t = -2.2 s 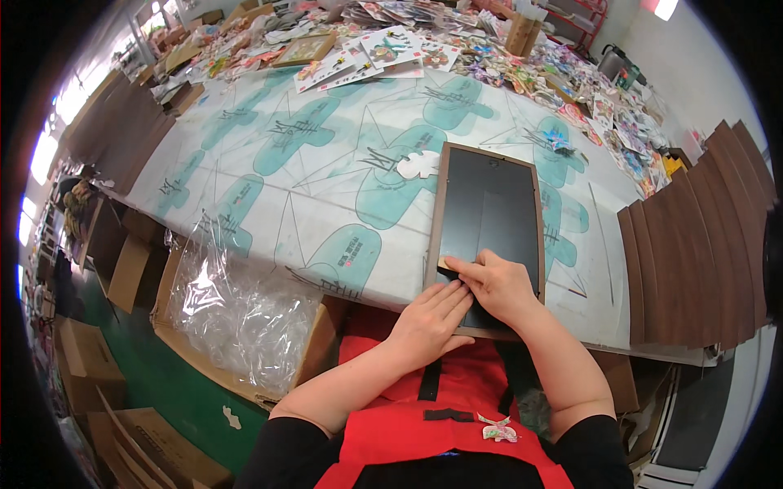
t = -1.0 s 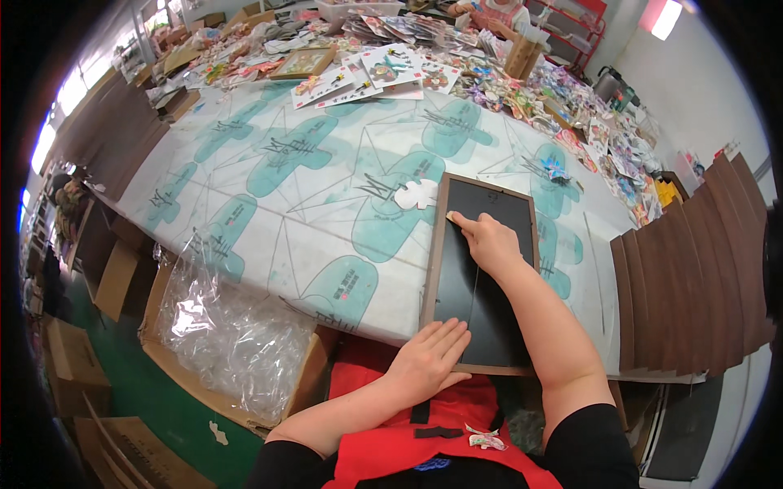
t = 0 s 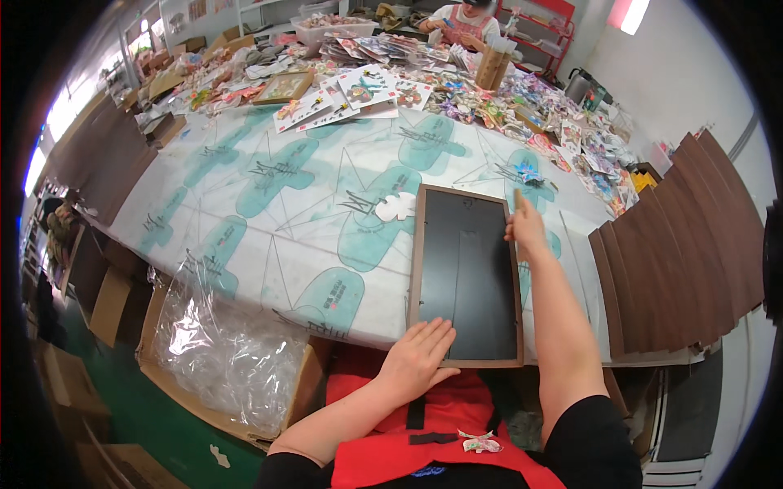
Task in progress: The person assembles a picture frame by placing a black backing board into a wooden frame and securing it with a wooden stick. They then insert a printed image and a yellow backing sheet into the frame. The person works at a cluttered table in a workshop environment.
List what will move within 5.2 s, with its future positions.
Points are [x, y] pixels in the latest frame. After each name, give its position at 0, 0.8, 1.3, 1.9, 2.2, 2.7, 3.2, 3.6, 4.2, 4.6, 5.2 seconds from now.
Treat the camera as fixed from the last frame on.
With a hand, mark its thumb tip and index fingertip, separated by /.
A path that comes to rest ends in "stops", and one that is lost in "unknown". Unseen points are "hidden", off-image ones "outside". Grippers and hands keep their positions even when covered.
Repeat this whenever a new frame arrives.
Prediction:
flat wooden stick: [517, 202] [506, 224] [489, 222] [464, 353] [460, 347] [535, 324] [517, 319] [543, 283] [551, 294] stops
left hand: [456, 370]/[453, 332] [463, 369]/[458, 333] [456, 369]/[456, 326] [445, 368]/[439, 309] [447, 365]/[441, 307] [457, 367]/[455, 322] [457, 369]/[455, 325] [438, 357]/[424, 300] [437, 351]/[407, 291] [417, 321]/[392, 278] [410, 312]/[400, 289]
right hand: [513, 213]/[507, 204] [509, 236]/[511, 235] [496, 238]/[494, 228] [470, 354]/[481, 351] [471, 343]/[473, 341] [540, 334]/[538, 321] [522, 342]/[523, 316] [545, 296]/[555, 275] [512, 313]/[516, 286] stops

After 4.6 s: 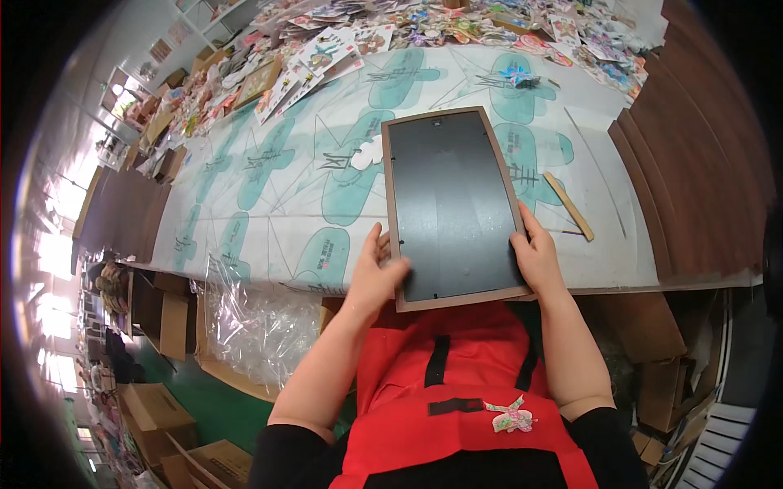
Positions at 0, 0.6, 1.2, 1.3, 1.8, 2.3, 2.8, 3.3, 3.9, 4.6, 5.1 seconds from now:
wooden picture frame with black backing: [453, 203] [450, 204] [478, 220] [494, 188] [541, 173] [518, 179] [529, 168] [498, 144] [479, 142] hidden hidden
wooden chair with checkered cushion: hidden hidden hidden hidden hidden hidden [357, 462] outside outside outside hidden
left hand: [407, 263]/[379, 224] [403, 255]/[393, 233] [444, 328]/[451, 305] [463, 340]/[472, 305] [362, 252]/[355, 229] [364, 264]/[352, 239] [259, 467]/[244, 466] outside outside outside outside
right hand: [518, 235]/[520, 203] [518, 239]/[522, 206] [504, 326]/[511, 280] [526, 305]/[549, 259] [599, 234]/[593, 223] [562, 243]/[544, 280] [568, 230]/[555, 261] [487, 199]/[501, 228] [452, 239]/[470, 251] [301, 488]/[313, 481] [253, 393]/[260, 386]

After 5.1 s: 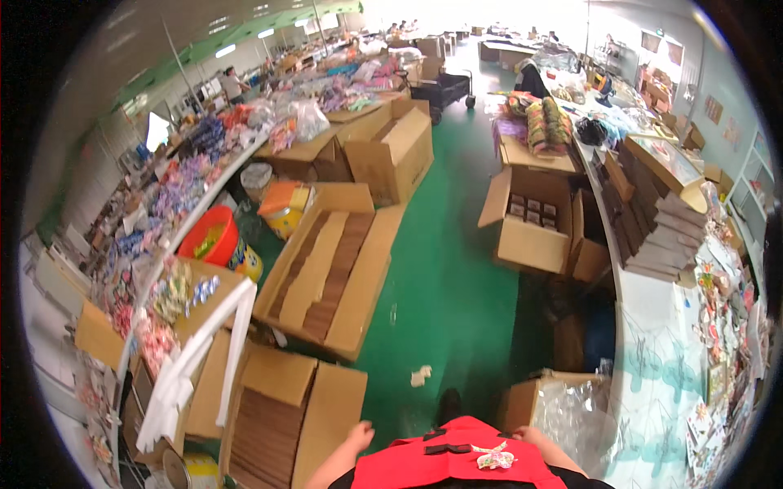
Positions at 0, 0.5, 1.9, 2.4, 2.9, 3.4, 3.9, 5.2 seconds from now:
black folding wagon: [443, 93] [443, 93] [443, 93] [443, 93] [443, 93] [447, 89] [452, 88] [461, 108]
left hand: [374, 430]/[371, 424] [360, 356]/[361, 356] [407, 147]/[406, 150] [430, 108]/[431, 109] [409, 85]/[406, 82] [405, 79]/[405, 79] [438, 78]/[436, 78] [463, 100]/[462, 102]
right hand: [512, 436]/[514, 433] [503, 298]/[503, 300] [485, 155]/[487, 159] [501, 155]/[501, 160] [495, 108]/[496, 110] [489, 110]/[491, 114] [493, 114]/[494, 117] [469, 100]/[468, 98]

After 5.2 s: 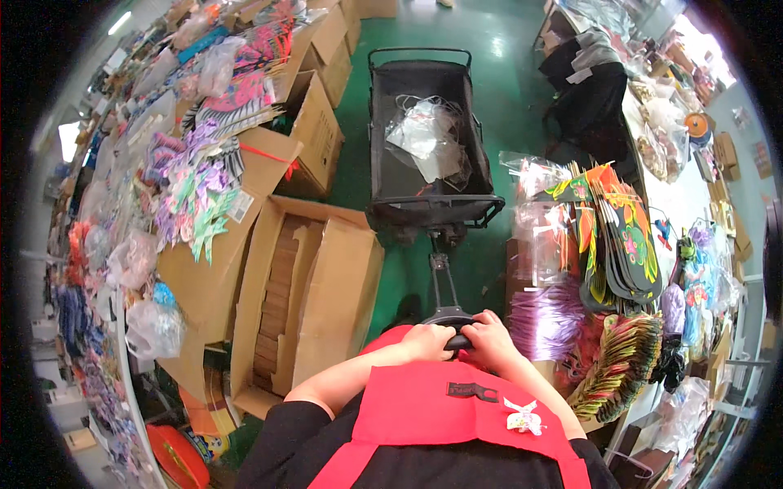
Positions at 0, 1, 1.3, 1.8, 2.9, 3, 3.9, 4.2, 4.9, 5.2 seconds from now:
black folding wagon: [426, 147] [437, 164] [434, 178] [436, 243] [438, 372] [438, 373] [445, 357] [449, 369] [450, 448] [449, 459]
left hand: [451, 351]/[446, 340] [325, 472]/[322, 465] [350, 484]/[347, 478] [358, 488]/[355, 481] outside outside outside outside outside outside
right hand: [469, 348]/[468, 333] [495, 371]/[495, 364] [480, 405]/[482, 401] [461, 475]/[465, 469] outside outside outside outside outside outside

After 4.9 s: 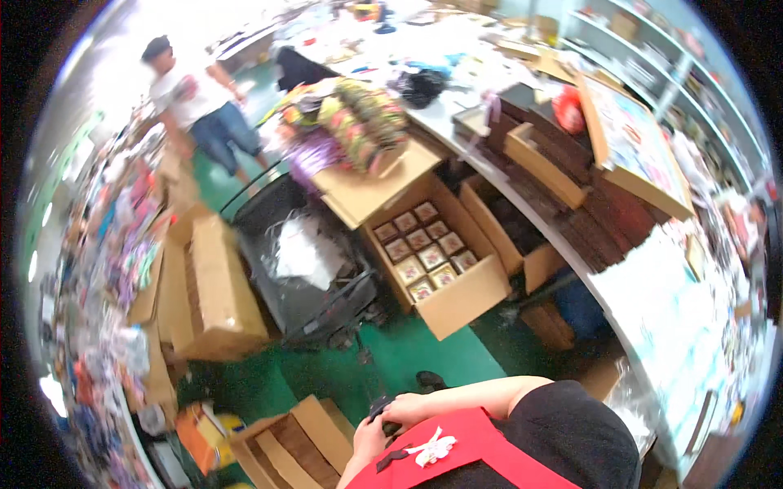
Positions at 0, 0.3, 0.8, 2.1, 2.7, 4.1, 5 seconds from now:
black folding wagon: [306, 259] [327, 280] [354, 328] [459, 412] [452, 452] outside outside
left hand: [395, 432]/[385, 418] [393, 443]/[383, 431] [410, 459]/[398, 452] [457, 467]/[446, 453] outside outside outside
right hand: [397, 432]/[391, 419] [433, 396]/[434, 386] [499, 464]/[500, 460] outside outside outside [610, 488]/[609, 486]

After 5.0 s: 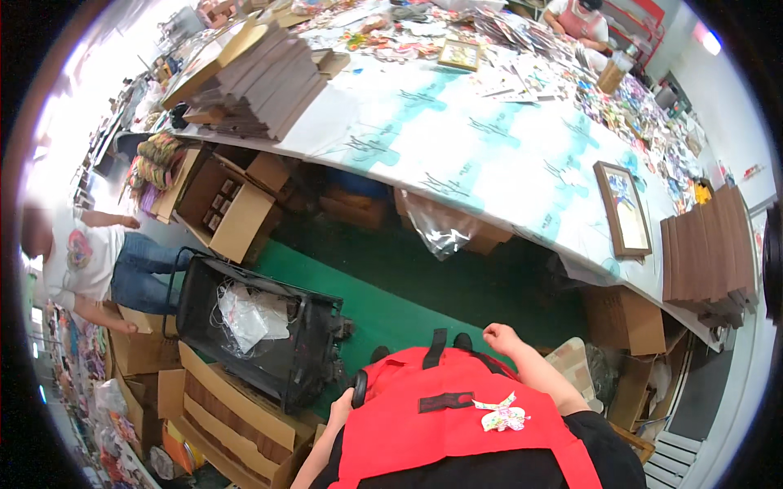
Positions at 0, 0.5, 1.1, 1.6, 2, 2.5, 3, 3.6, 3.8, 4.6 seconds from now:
black folding wagon: [257, 328] [297, 320] [278, 288] [271, 288] [263, 314] [268, 315] [261, 314] [261, 317] [272, 316] [270, 324]
cardboard box of clear plastic wrap: [450, 226] [450, 226] [450, 226] [433, 227] [437, 234] [438, 229] [429, 226] [436, 222] [435, 232] [442, 241]
left hand: [362, 401]/[353, 395] [404, 411]/[391, 410] [414, 387]/[402, 389] [442, 404]/[436, 405] [428, 476]/[420, 470] [460, 437]/[455, 435] [461, 455]/[452, 449] [463, 455]/[460, 450] [473, 455]/[470, 451] [472, 451]/[467, 445]
right hand: [487, 337]/[487, 335] [516, 331]/[515, 329] [435, 247]/[428, 227] [455, 214]/[464, 203] [464, 221]/[472, 212] [463, 219]/[471, 210] [464, 223]/[471, 214] [478, 227]/[483, 219] [482, 232]/[486, 224] [478, 247]/[483, 245]

